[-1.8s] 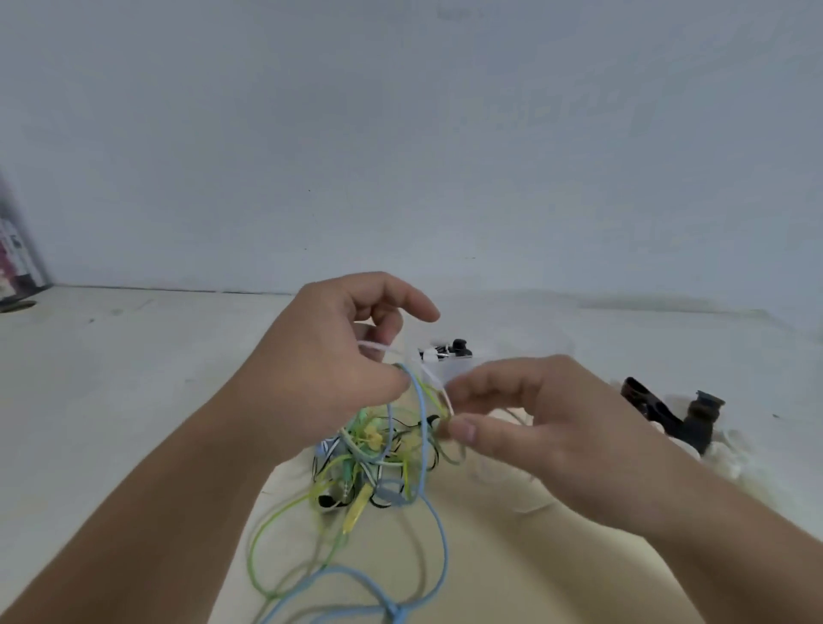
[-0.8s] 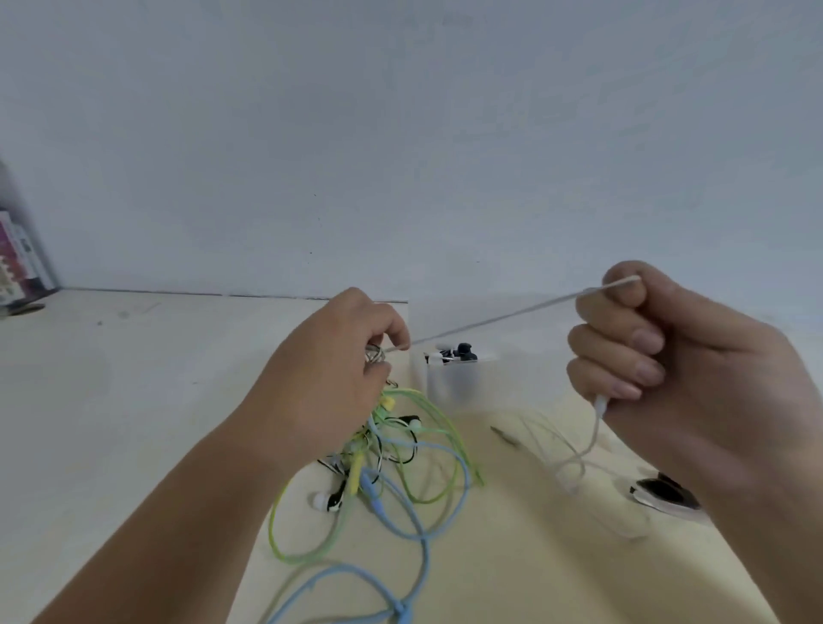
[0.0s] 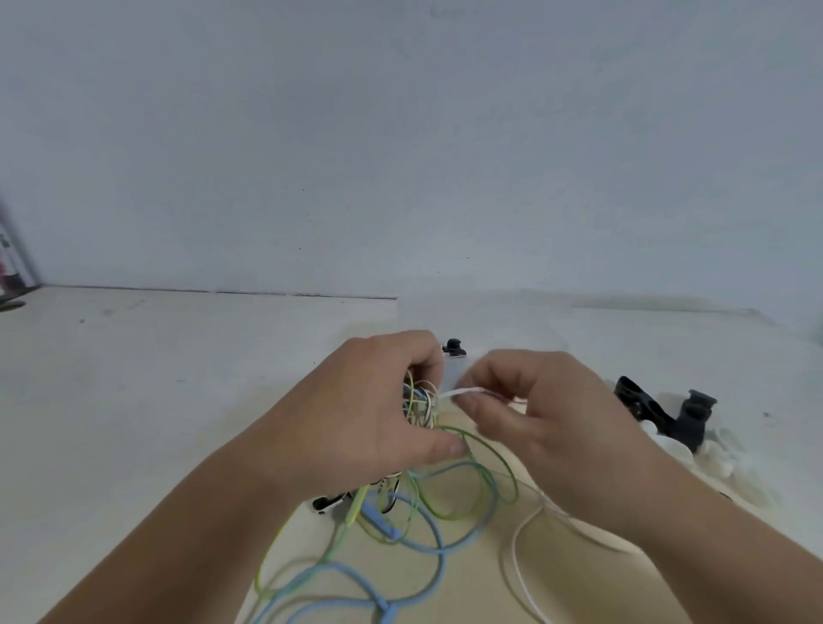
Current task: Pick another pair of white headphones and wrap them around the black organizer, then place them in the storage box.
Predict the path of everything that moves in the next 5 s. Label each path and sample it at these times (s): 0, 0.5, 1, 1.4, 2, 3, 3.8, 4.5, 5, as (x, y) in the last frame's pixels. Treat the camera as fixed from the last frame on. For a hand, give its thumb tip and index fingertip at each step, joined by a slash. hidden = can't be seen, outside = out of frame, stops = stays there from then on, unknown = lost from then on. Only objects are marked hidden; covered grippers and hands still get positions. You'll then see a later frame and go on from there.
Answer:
tangled bunch of colored earphones: (392, 482) (408, 383) (401, 457) (407, 458) (427, 455) (397, 443) (415, 445) stops
white earphones: (495, 399) (533, 448) (516, 430) (519, 412) (556, 397) (540, 408) (555, 398) stops
left hand: (472, 446)/(429, 395) (361, 283)/(369, 300) (441, 381)/(425, 394) (459, 401)/(436, 387) (348, 358)/(355, 344) (418, 352)/(422, 351) (425, 389)/(448, 346) (441, 367)/(448, 359) (401, 334)/(408, 343)
right hand: (454, 393)/(448, 394) (511, 336)/(518, 376) (458, 373)/(449, 409) (490, 357)/(467, 382) (527, 347)/(563, 376) (480, 367)/(474, 377) (520, 329)/(498, 345) (522, 325)/(505, 343) (515, 330)/(512, 357)

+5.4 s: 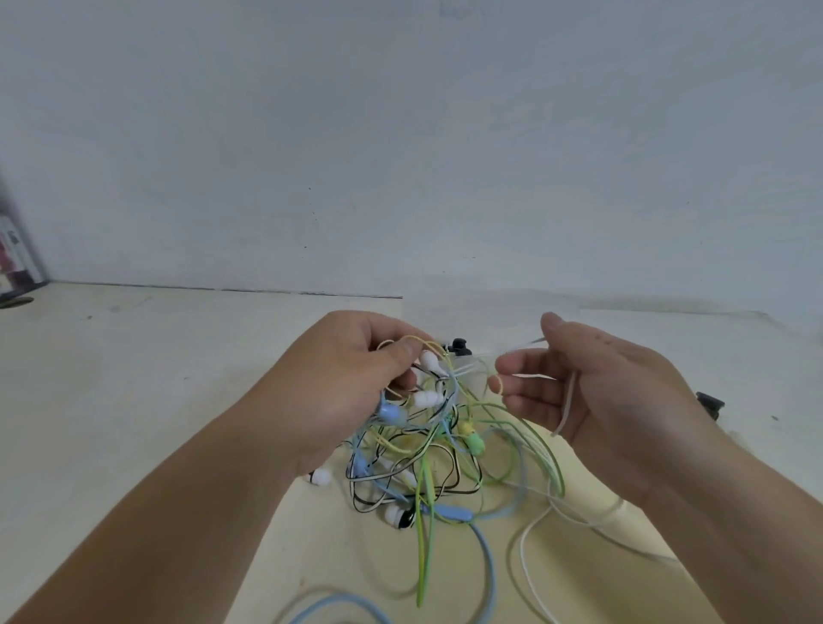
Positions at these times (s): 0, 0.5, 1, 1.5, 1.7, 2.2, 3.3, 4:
white earphones: (567, 401) (566, 392) (588, 394) (564, 395) (575, 398) (576, 403) (573, 387) (538, 364)
left hand: (409, 344)/(442, 355) (461, 373)/(414, 370) (382, 343)/(414, 338) (433, 349)/(439, 369) (448, 360)/(451, 367) (451, 381)/(450, 343) (439, 382)/(438, 361) (419, 393)/(418, 333)
right hand: (536, 318)/(513, 343) (550, 306)/(554, 340) (546, 328)/(563, 340) (522, 356)/(562, 349) (528, 364)/(572, 356) (536, 360)/(565, 356) (567, 303)/(556, 325) (552, 322)/(572, 370)

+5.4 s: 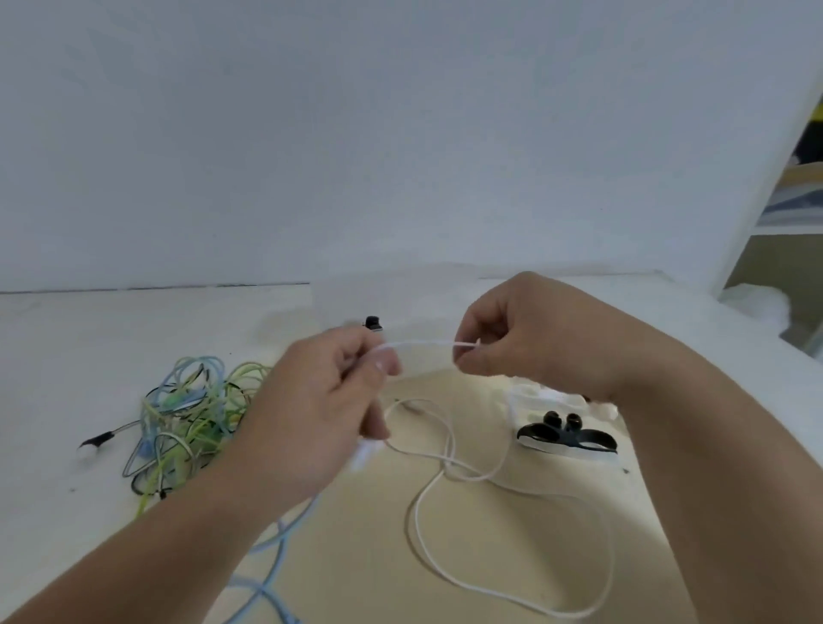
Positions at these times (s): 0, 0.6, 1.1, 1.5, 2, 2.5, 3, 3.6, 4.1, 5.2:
white earphones: (450, 457) (460, 446) (405, 426) (385, 450) (385, 460) (431, 429) (442, 435) stops
black cord organizer: (566, 435) (570, 432) (380, 345) (374, 378) (378, 375) (356, 348) (353, 356) (363, 359) (380, 354) (391, 330)
left hand: (384, 352)/(396, 378) (399, 383)/(398, 399) (323, 318)/(306, 365) (374, 345)/(392, 350) (399, 366)/(396, 353) (375, 353)/(387, 323) (366, 362)/(386, 345) (365, 360)/(393, 345) (386, 366)/(400, 347) (386, 349)/(413, 306)
right hand: (460, 360)/(464, 367) (543, 448)/(532, 430) (413, 368)/(380, 358) (396, 395)/(366, 383) (397, 347)/(403, 366) (500, 287)/(489, 297) (543, 276)/(530, 283) (417, 324)/(436, 363) (423, 295)/(430, 329) (430, 286)/(433, 315)

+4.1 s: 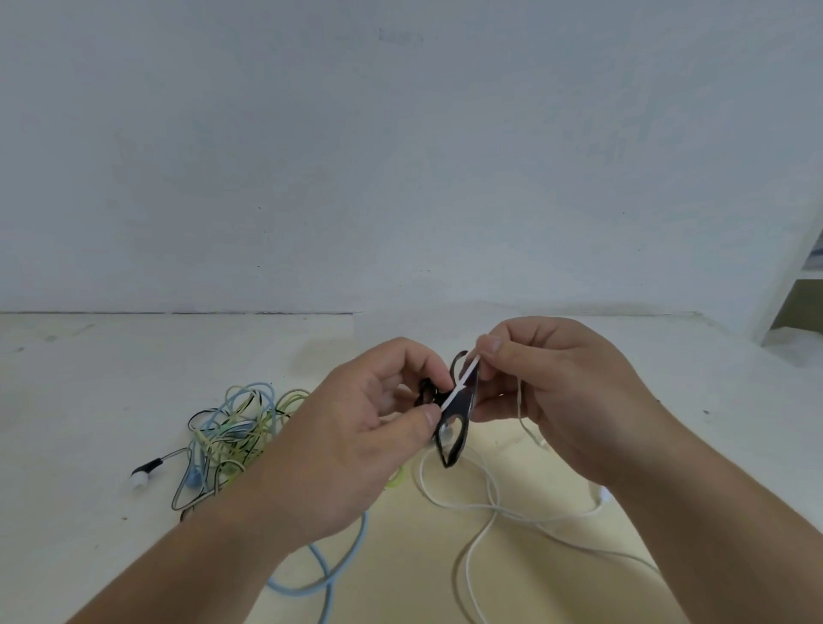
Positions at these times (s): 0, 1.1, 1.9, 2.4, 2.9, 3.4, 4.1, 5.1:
white earphones: (489, 489) (494, 492) (497, 493) (493, 489) (489, 500) (489, 493) (488, 499) (493, 506)
black cord organizer: (451, 409) (464, 389) (462, 406) (442, 382) (404, 367) (453, 429) (396, 358) (407, 362)
left hand: (443, 414)/(459, 397) (447, 399)/(473, 356) (457, 422)/(459, 376) (438, 408)/(439, 366) (392, 377)/(397, 352) (443, 437)/(456, 411) (396, 361)/(389, 339) (391, 368)/(398, 347)
right hand: (475, 341)/(483, 377) (484, 333)/(487, 362) (474, 343)/(484, 376) (448, 365)/(468, 411) (430, 407)/(432, 456) (476, 345)/(490, 370) (438, 412)/(445, 463) (417, 425)/(416, 473)

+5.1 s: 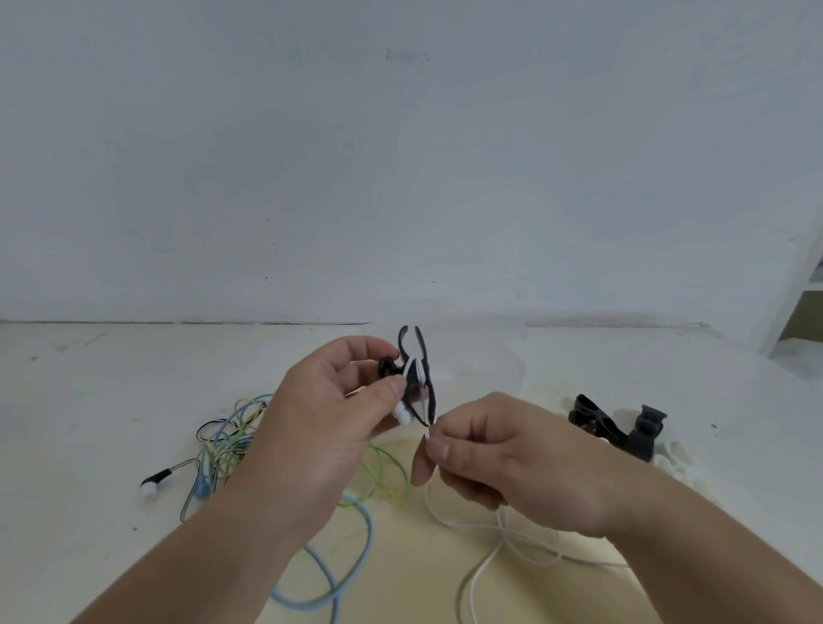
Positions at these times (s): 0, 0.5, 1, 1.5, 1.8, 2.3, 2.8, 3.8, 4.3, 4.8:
white earphones: (499, 521) (497, 516) (451, 421) (454, 397) (421, 382) (423, 386) (418, 378) (476, 418) (448, 380) (423, 377)
black cord organizer: (413, 376) (407, 380) (442, 427) (446, 397) (412, 378) (414, 384) (409, 378) (466, 420) (443, 384) (415, 378)
left hand: (397, 381)/(405, 361) (394, 386)/(400, 366) (425, 426)/(440, 409) (428, 409)/(440, 381) (398, 383)/(405, 363) (401, 386)/(408, 367) (402, 379)/(407, 362) (447, 425)/(462, 403) (431, 388)/(435, 366) (405, 385)/(411, 361)
right hand: (423, 438)/(422, 487) (445, 428)/(459, 471) (462, 388)/(475, 415) (446, 414)/(451, 463) (423, 462)/(425, 484) (434, 468)/(413, 485) (425, 434)/(445, 491) (497, 342)/(499, 387) (443, 397)/(442, 456) (428, 451)/(424, 495)

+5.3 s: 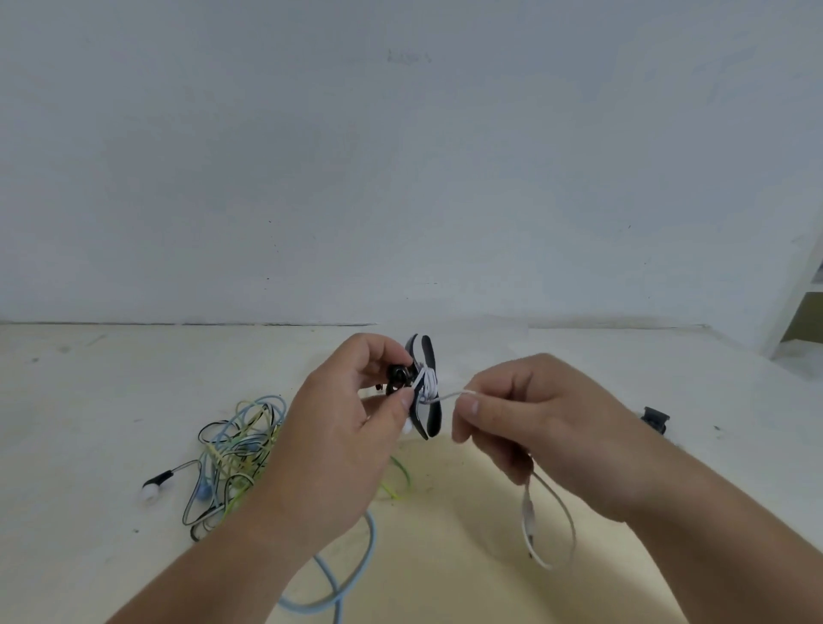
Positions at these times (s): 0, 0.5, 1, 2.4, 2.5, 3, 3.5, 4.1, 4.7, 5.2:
white earphones: (428, 385) (457, 435) (466, 431) (317, 337) (322, 337) (391, 354) (404, 361) (418, 372) (453, 420) (470, 431)
black cord organizer: (420, 385) (448, 435) (456, 434) (313, 328) (319, 328) (390, 352) (399, 364) (412, 373) (445, 422) (461, 433)
left hand: (406, 390)/(417, 370) (430, 436)/(450, 420) (441, 439)/(458, 417) (310, 333)/(304, 322) (315, 333)/(311, 327) (376, 351)/(387, 344) (387, 370)/(390, 350) (399, 380)/(408, 359) (435, 422)/(448, 405) (447, 436)/(462, 415)
right hand: (456, 399)/(467, 449) (470, 384)/(482, 403) (480, 366)/(484, 393) (560, 345)/(549, 388) (565, 339)/(557, 389) (419, 469)/(387, 432) (434, 406)/(435, 458) (426, 435)/(428, 484) (488, 354)/(484, 396) (481, 356)/(486, 392)

